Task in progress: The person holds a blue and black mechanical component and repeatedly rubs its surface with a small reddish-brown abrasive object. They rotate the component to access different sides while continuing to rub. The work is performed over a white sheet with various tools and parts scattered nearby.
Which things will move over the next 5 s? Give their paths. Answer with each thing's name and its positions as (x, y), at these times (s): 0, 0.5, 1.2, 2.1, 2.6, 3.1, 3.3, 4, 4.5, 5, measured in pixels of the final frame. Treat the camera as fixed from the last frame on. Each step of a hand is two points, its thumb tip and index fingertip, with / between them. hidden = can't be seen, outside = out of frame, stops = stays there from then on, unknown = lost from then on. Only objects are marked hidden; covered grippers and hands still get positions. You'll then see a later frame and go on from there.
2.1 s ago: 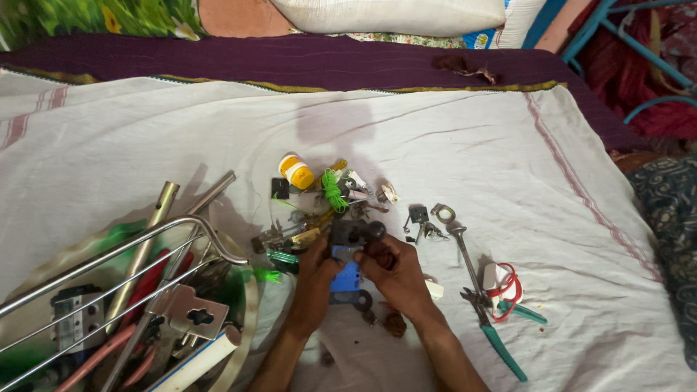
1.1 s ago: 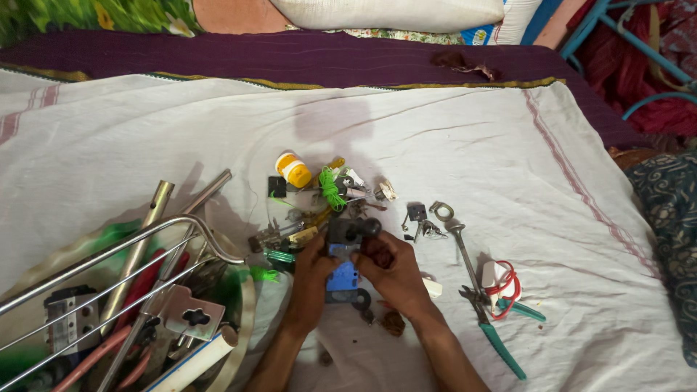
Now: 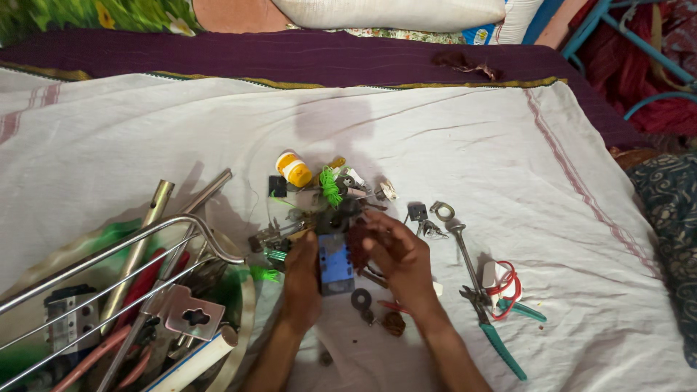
reddish-brown abrasive wad: (358, 244) (342, 261) (370, 248) (367, 255) (367, 253) (362, 252) (359, 265) stops
left hand: (308, 232)/(337, 229) (316, 236)/(333, 226) (322, 237)/(340, 225) (311, 234)/(333, 232) (314, 232)/(336, 238) (306, 235)/(339, 242) (301, 233)/(336, 244) (306, 235)/(336, 245) (314, 239)/(340, 244) (312, 235)/(339, 244)
right hand: (367, 246)/(369, 217) (341, 275)/(335, 253) (364, 249)/(369, 234) (358, 257)/(357, 243) (360, 261)/(356, 252) (354, 255)/(355, 238) (352, 273)/(350, 265) (349, 277)/(351, 264) (350, 274)/(350, 259) (352, 267)/(352, 256)

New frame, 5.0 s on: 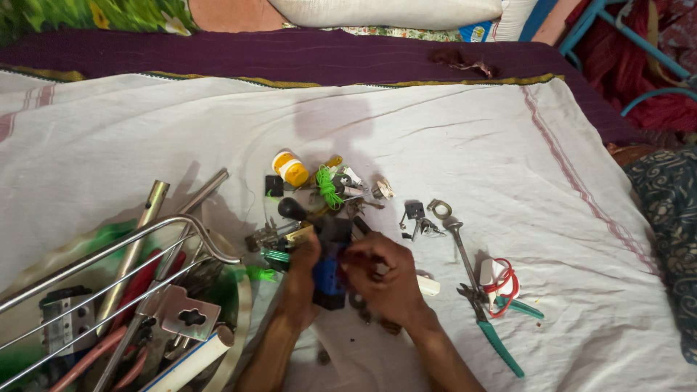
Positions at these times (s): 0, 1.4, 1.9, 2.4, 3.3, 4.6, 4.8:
blue and black lever valve: (329, 265) (329, 263) (325, 262) (332, 265) (333, 259) (343, 254) (347, 259)
reddish-brown abrasive wad: (356, 264) (367, 253) (353, 264) (371, 244) stops
left hand: (309, 235)/(335, 244) (306, 234)/(333, 245) (301, 235)/(333, 241) (312, 237)/(338, 250) (309, 233)/(334, 234) (335, 244)/(347, 232) (343, 249)/(344, 226)
right hand: (349, 266)/(348, 255) (358, 254)/(359, 246) (340, 273)/(340, 255) (350, 251)/(354, 238) (357, 246)/(358, 236) (357, 244)/(363, 234) (361, 242)/(363, 233)

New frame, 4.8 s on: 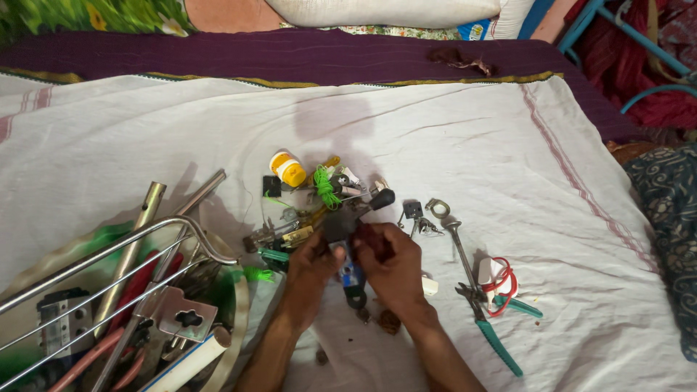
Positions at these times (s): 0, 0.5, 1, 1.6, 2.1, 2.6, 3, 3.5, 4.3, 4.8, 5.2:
blue and black lever valve: (346, 259) (350, 258) (353, 256) (351, 252) (354, 259) (351, 249) (336, 251) (329, 255) (328, 255) (329, 261) (328, 261)
reddish-brown abrasive wad: (370, 241) (371, 244) (376, 243) (369, 251) (376, 242) (372, 257) (363, 257) (351, 259) (366, 247) (362, 257) (360, 255)
left hand: (341, 249)/(343, 225) (338, 246)/(345, 225) (344, 251)/(341, 223) (344, 248)/(350, 227) (346, 250)/(347, 229) (342, 245)/(349, 226) (323, 242)/(344, 243) (318, 235)/(332, 244) (313, 234)/(321, 235) (315, 238)/(328, 238) (309, 235)/(332, 239)
right hand: (360, 242)/(362, 233) (361, 248)/(360, 241) (364, 246)/(361, 241) (360, 257)/(360, 248) (366, 243)/(367, 240) (366, 264)/(366, 261) (352, 266)/(352, 257) (342, 268)/(344, 260) (360, 241)/(361, 238) (354, 261)/(349, 250) (352, 259)/(349, 246)

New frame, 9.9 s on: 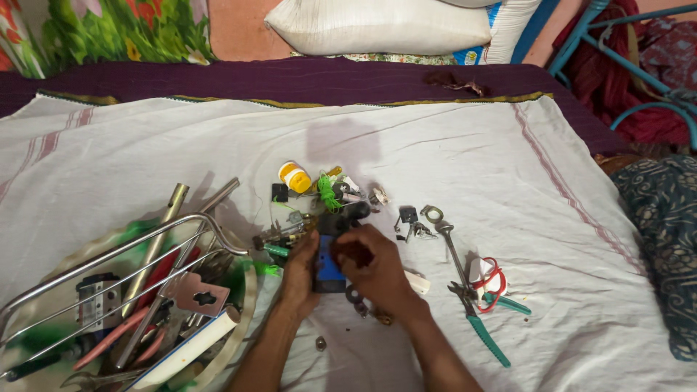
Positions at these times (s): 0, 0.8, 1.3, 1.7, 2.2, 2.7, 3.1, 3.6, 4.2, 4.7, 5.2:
blue and black lever valve: (328, 256) (331, 256) (330, 256) (325, 252) (326, 254) (321, 241) (330, 246) (335, 248) stops
reddish-brown abrasive wad: (352, 254) (377, 240) (379, 239) (358, 247) (354, 249) (336, 265) (352, 254) (359, 251) (357, 264) (359, 268) (358, 255)
left hand: (314, 234)/(327, 226) (324, 233)/(337, 225) (319, 235)/(324, 216) (312, 230)/(326, 230) (309, 234)/(328, 236) (305, 234)/(308, 218) (323, 236)/(326, 213) (329, 240)/(329, 215) (335, 245)/(329, 213) stops
right hand: (344, 260)/(343, 245) (376, 224)/(375, 208) (371, 223)/(371, 209) (352, 231)/(357, 223) (341, 244)/(346, 232) (322, 277)/(338, 260) (334, 259)/(347, 260) (343, 259)/(345, 243) (351, 271)/(351, 263) (352, 279)/(350, 266) (347, 259)/(349, 254)

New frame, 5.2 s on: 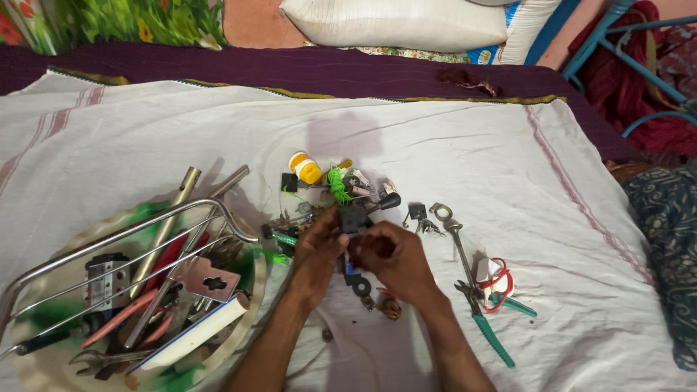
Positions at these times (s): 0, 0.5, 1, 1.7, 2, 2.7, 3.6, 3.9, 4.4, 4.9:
blue and black lever valve: (350, 245) (346, 245) (342, 248) (343, 248) (339, 248) (335, 253) (340, 255) (329, 249) (334, 252) (337, 256)
left hand: (349, 239)/(343, 206) (341, 233)/(341, 207) (329, 228)/(338, 218) (322, 227)/(337, 220) (320, 229)/(336, 221) (322, 236)/(335, 219) (322, 222)/(349, 228) (307, 219)/(338, 223) (313, 220)/(344, 229) (316, 220)/(348, 227)
right hand: (359, 252)/(362, 247) (359, 258)/(360, 254) (360, 248)/(360, 243) (359, 235)/(363, 232) (360, 237)/(356, 233) (357, 251)/(355, 241) (365, 240)/(364, 230) (346, 263)/(346, 237) (358, 259)/(353, 246) (359, 255)/(358, 245)

